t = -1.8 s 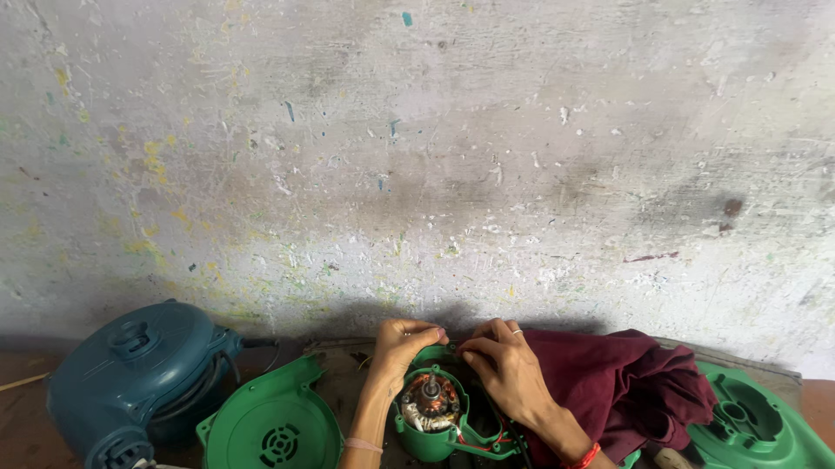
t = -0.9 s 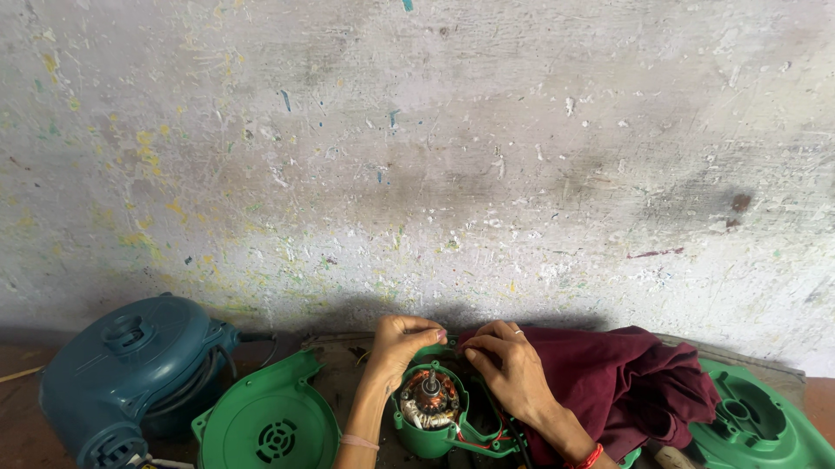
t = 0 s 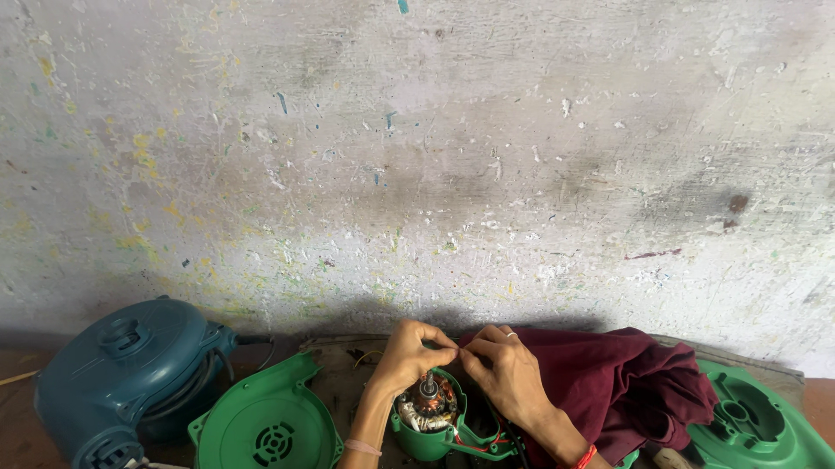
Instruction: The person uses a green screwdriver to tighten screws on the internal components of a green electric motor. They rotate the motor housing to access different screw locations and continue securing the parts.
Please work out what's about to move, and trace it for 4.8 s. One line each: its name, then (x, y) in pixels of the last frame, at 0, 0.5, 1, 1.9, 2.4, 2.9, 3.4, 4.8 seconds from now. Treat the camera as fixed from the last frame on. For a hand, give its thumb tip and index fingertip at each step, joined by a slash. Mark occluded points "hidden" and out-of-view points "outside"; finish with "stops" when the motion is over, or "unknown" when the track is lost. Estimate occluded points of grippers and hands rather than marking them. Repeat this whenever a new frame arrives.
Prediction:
left hand: (452, 355)/(453, 350) (453, 354)/(456, 350) (453, 351)/(457, 348) (458, 351)/(460, 350) (441, 340)/(450, 347) (454, 345)/(453, 343) (444, 343)/(436, 319) (444, 348)/(439, 327)
right hand: (465, 356)/(468, 352) (477, 342)/(471, 347) (466, 351)/(468, 349) (466, 349)/(464, 353) (467, 348)/(468, 353) (468, 350)/(466, 355) (475, 369)/(471, 364) (492, 343)/(478, 336)

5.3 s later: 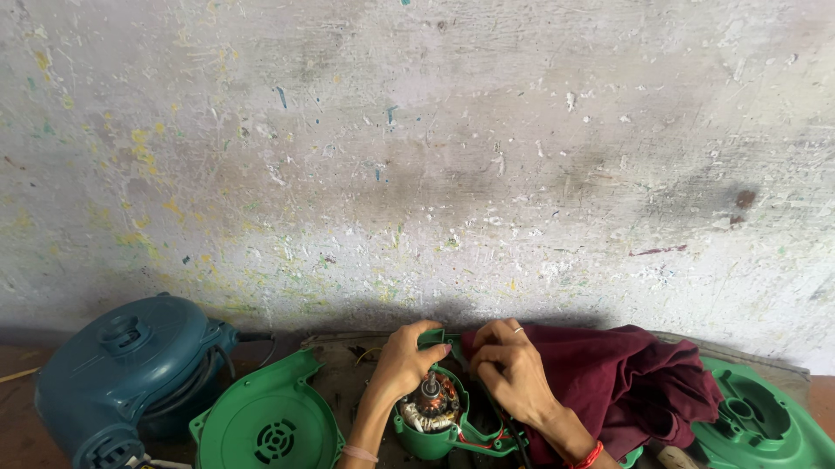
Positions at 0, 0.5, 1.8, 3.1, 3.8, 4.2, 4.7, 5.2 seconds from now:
right hand: (485, 367)/(476, 367) (472, 356)/(467, 339) (529, 308)/(520, 303) (494, 361)/(478, 337) (527, 392)/(513, 382) (515, 403)/(513, 385) (510, 395)/(509, 379) (527, 388)/(528, 389)

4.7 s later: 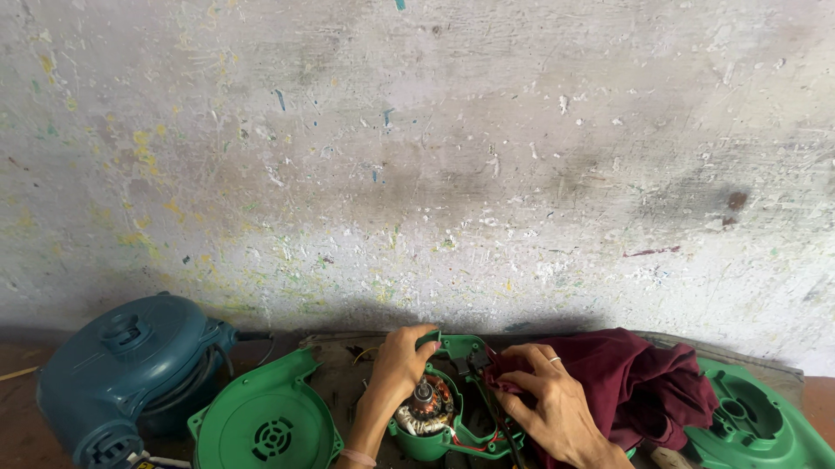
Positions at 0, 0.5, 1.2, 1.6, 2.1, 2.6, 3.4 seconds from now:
maroon cloth: (617, 387) (614, 387) (620, 388) (599, 394) stops
right hand: (504, 397)/(504, 381) (522, 390)/(523, 391) (538, 380)/(540, 389) (487, 459)/(471, 425) (501, 437)/(493, 424) (486, 468)/(468, 423) (474, 445)/(484, 419)

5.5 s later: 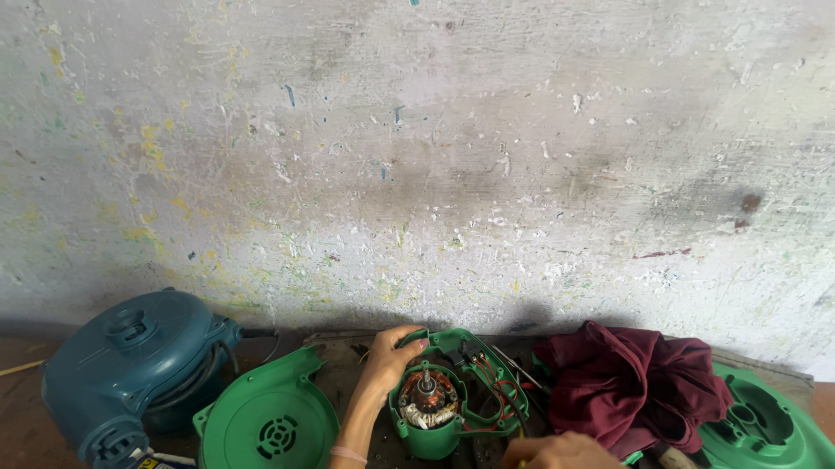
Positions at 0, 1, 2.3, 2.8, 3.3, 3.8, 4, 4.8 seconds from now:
green-handled screwdriver: (531, 380) (543, 388) (552, 337) (578, 354) (477, 319) (469, 315) (462, 325) (467, 334)
left hand: (426, 342)/(426, 332) (426, 340)/(427, 327) (429, 335)/(426, 333) (444, 341)/(435, 323) (451, 339)/(459, 329) (459, 357)/(470, 349) (462, 363)/(467, 355) (464, 375)/(466, 366)

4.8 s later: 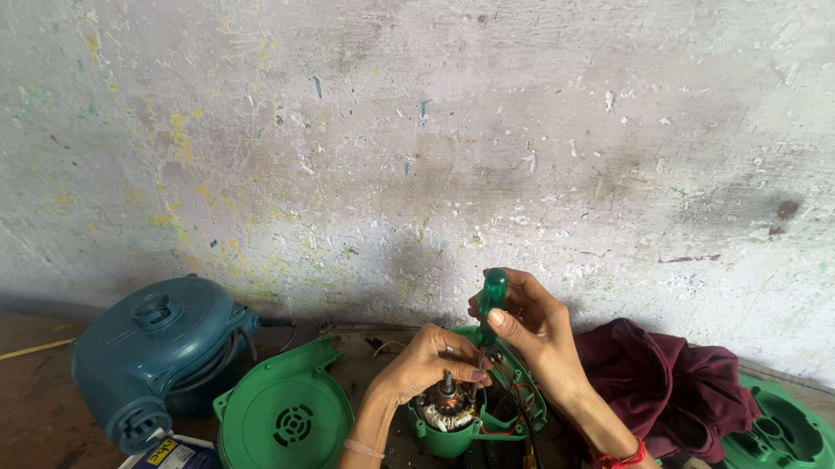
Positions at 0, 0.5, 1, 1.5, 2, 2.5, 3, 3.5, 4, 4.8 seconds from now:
green-handled screwdriver: (485, 336) (501, 352) (504, 351) (503, 344) (499, 341) (501, 350) (493, 353) (493, 349) (499, 343) (501, 340)
left hand: (480, 378)/(483, 369) (481, 374)/(484, 370) (483, 342)/(484, 374) (473, 335)/(483, 370) (481, 383)/(493, 370) (464, 385)/(492, 377) (462, 390)/(490, 384) (460, 387)/(488, 378) (462, 386)/(489, 375) (480, 379)/(488, 370)
right hand: (489, 317)/(488, 287) (541, 286)/(517, 310) (534, 271)/(533, 317) (531, 264)/(512, 276) (513, 272)/(490, 287) (527, 272)/(525, 317) (497, 278)/(517, 321) (494, 268)/(508, 303) (512, 256)/(494, 286) (488, 288)/(527, 300)

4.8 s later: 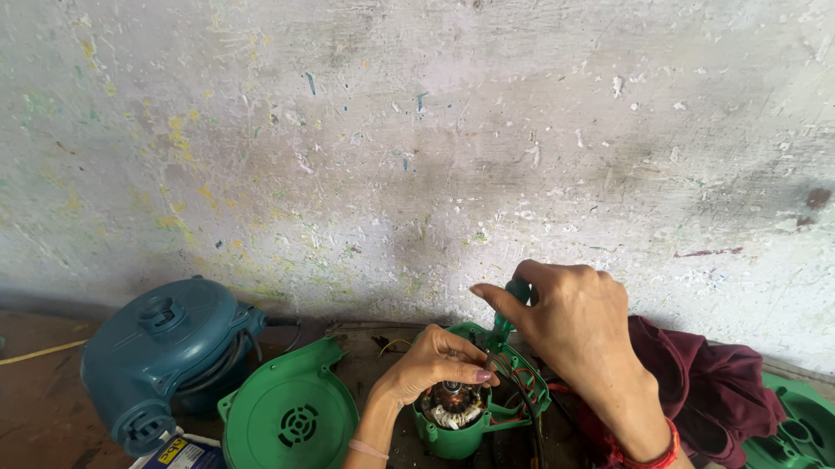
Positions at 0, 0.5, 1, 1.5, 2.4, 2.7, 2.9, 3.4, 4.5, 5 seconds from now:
green-handled screwdriver: (498, 339) (500, 341) (496, 342) (498, 347) (494, 341) (503, 344) (499, 334) (490, 330) (483, 330) (480, 329)
right hand: (485, 285)/(526, 298) (503, 302)/(505, 293) (500, 272)/(503, 329) (513, 265)/(488, 289) (504, 259)/(488, 275) (522, 245)/(501, 287) (505, 247)/(499, 266) (477, 305)/(506, 282) (467, 300)/(472, 259) (472, 299)/(472, 260)

